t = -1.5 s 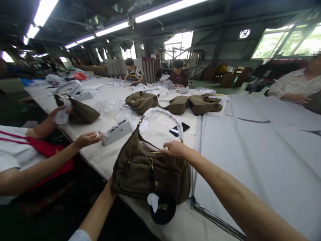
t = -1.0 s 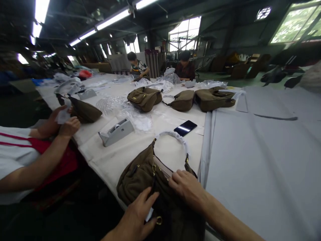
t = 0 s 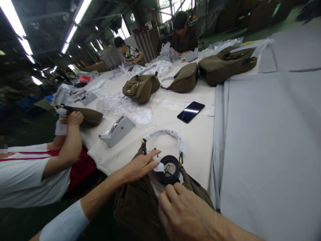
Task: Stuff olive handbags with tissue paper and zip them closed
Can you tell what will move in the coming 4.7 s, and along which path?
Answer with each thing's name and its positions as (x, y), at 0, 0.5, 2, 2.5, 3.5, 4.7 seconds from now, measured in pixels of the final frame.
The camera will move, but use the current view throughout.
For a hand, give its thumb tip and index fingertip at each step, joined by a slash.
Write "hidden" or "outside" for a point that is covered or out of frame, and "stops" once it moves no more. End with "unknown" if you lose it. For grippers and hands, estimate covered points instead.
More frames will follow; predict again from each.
olive handbag with wrapped handle: (150, 202) (153, 208) (150, 180) stops
white tissue paper sheet: (276, 151) (276, 151) outside hidden outside outside
left hand: (158, 162)/(161, 154) (132, 192)/(142, 191) (222, 167)/(220, 175) (250, 147)/(250, 155) (220, 144)/(223, 152) (292, 232)/(276, 202)
right hand: (158, 215)/(165, 211) (156, 219)/(166, 219) (261, 179)/(262, 184) (273, 183)/(268, 185) (254, 168)/(252, 172) (240, 153)/(242, 153)

